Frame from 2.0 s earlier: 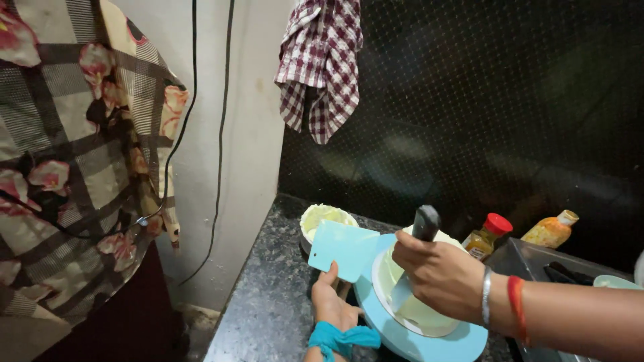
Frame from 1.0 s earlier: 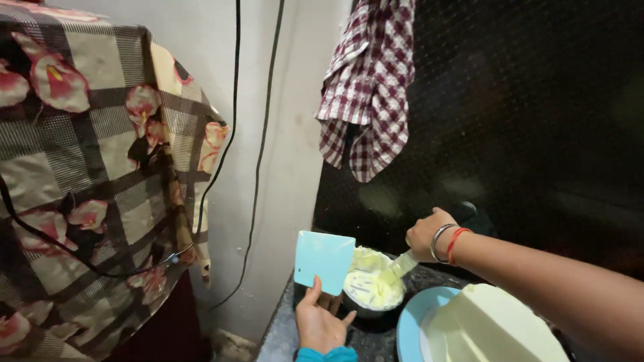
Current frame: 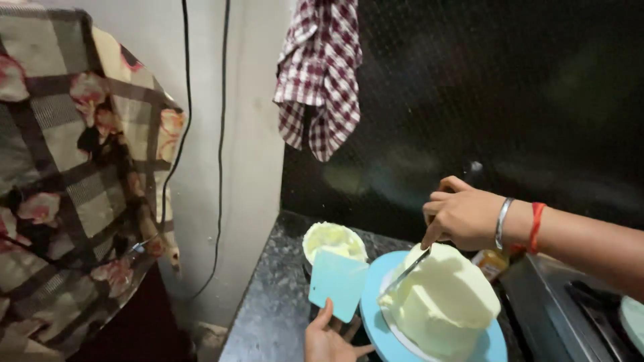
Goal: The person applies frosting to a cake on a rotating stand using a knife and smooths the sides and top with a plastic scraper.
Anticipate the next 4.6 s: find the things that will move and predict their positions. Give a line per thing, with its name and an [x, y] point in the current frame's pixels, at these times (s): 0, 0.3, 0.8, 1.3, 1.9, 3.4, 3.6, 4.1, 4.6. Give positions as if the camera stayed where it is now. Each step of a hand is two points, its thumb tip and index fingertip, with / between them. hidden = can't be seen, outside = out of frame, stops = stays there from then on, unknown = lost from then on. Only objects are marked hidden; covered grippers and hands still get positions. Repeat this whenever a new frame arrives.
light blue plastic scraper: [337, 285] [345, 288] [352, 287] [355, 290] [353, 280] [338, 266] [339, 270] [346, 273] [350, 277]
black-handled icing knife: [435, 239] [426, 282] [428, 301] [416, 292] [423, 280] [548, 279] [542, 321] [515, 336] [521, 342]
blue rotating cake stand: [431, 322] [431, 322] [444, 355] [442, 354] [442, 352] [452, 342] [452, 342] [452, 340] [464, 348]
pale yellow frosted cake: [444, 299] [444, 299] [444, 320] [444, 324] [450, 320] [465, 322] [465, 322] [460, 321] [472, 328]
left hand: [326, 298]/[336, 294] [335, 302]/[339, 293] [341, 305]/[345, 296] [345, 304]/[359, 302] [342, 294]/[347, 288] [330, 285]/[331, 275] [332, 284]/[332, 273] [336, 285]/[334, 279] [341, 288]/[337, 284]
right hand: [444, 240]/[424, 253] [443, 305]/[448, 290] [446, 321]/[445, 299] [433, 312]/[441, 294] [440, 301]/[439, 279] [579, 295]/[545, 276] [570, 347]/[544, 324] outside/[517, 338] outside/[520, 344]

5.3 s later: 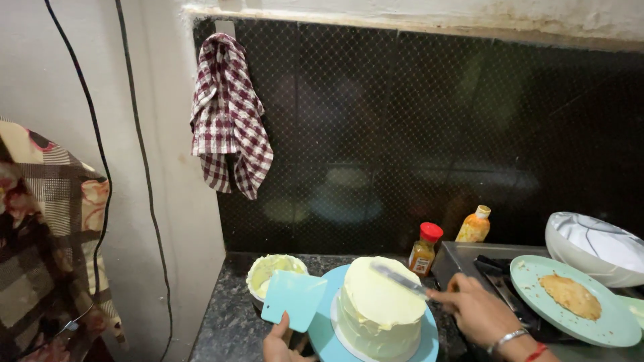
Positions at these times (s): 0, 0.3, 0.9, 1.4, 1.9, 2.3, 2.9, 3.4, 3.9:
light blue plastic scraper: [293, 299] [293, 299] [300, 299] [301, 307] [297, 318] [306, 334] [311, 330] [321, 332] hidden
black-handled icing knife: [426, 293] [440, 293] [442, 301] [438, 304] [421, 317] [424, 325] [428, 333] [427, 330] [405, 339]
left hand: [284, 312]/[287, 312] [285, 311]/[286, 309] [290, 312]/[293, 307] [292, 320]/[293, 316] [290, 327]/[292, 322] [297, 335]/[299, 329] stops
right hand: [452, 309]/[427, 297] [461, 311]/[440, 296] [457, 315]/[441, 304] [449, 317]/[436, 304] [441, 335]/[421, 319] [440, 343]/[424, 329] [457, 359]/[430, 337] [450, 355]/[429, 335] [430, 361]/[410, 344]

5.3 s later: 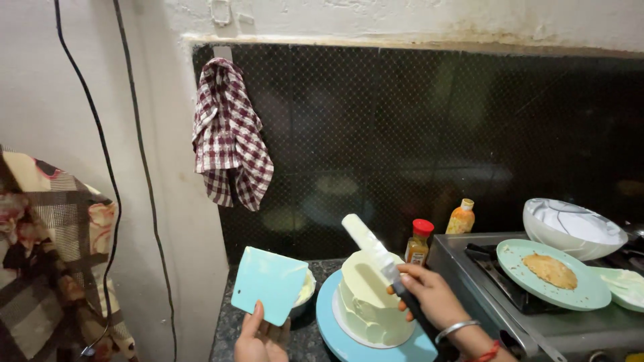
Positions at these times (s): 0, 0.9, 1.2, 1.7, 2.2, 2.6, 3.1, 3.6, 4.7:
light blue plastic scraper: [269, 285] [221, 284] [216, 284] [237, 287] [256, 297] [287, 281] [317, 319] [295, 320] [268, 299]
black-handled icing knife: [394, 279] [294, 300] [292, 295] [280, 273] [299, 290] stops
left hand: [256, 302]/[259, 297] [209, 300]/[218, 297] [207, 300]/[214, 299] [217, 302]/[229, 304] [229, 297]/[229, 292] [258, 283]/[269, 266] [280, 299]/[302, 291] [246, 294]/[284, 273] [221, 280]/[252, 263]
right hand: [403, 278]/[392, 270] [293, 325]/[306, 302] [287, 315]/[300, 289] [279, 283]/[287, 271] [291, 265]/[289, 254] [304, 319]/[292, 300] [349, 342]/[327, 320] [385, 279]/[380, 279] [359, 245]/[340, 254]

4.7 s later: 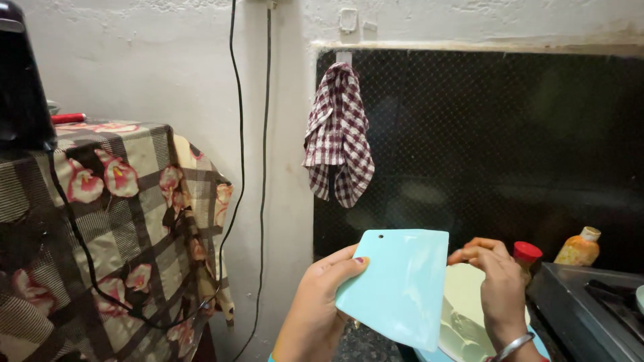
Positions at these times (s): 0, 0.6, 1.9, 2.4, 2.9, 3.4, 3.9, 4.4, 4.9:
light blue plastic scraper: [399, 285] [369, 277] [430, 274] [524, 303] [579, 283] [606, 289] [638, 301] [635, 286] [620, 262]
left hand: [361, 258]/[380, 249] [336, 256]/[358, 249] [400, 268]/[412, 259] [491, 297]/[506, 316] [560, 307]/[560, 320] [605, 305]/[602, 315] [638, 318]/[640, 323] [634, 304]/[631, 311] [570, 254]/[568, 256]
right hand: [477, 252]/[454, 258] [405, 262]/[400, 274] [433, 288]/[407, 285] [518, 298]/[473, 290] [613, 305]/[580, 284] outside/[612, 291] outside/[633, 293] outside/[631, 284] outside/[634, 274]

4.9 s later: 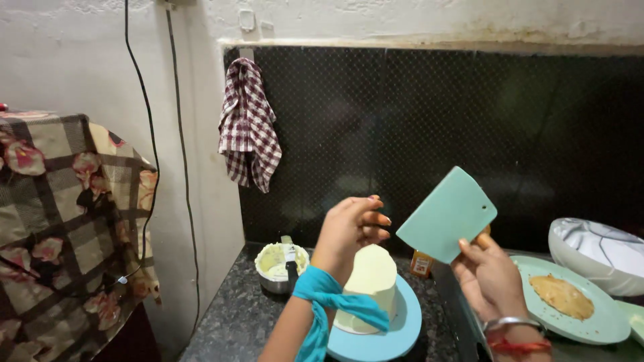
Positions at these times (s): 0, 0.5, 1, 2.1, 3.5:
light blue plastic scraper: [448, 215] [431, 249] [407, 262] [410, 276] [402, 273]
blue rotating cake stand: [367, 317] [367, 317] [357, 295] stops
pale yellow frosted cake: [366, 285] [366, 285] [357, 268] stops
left hand: [371, 201]/[378, 205] [300, 252]/[301, 257] [299, 271]/[300, 277] [324, 310]/[326, 326] [343, 325]/[346, 338]
right hand: [467, 240]/[461, 225] [446, 265]/[452, 261] [416, 280]/[421, 273] [415, 299]/[421, 291] [401, 298]/[410, 288]

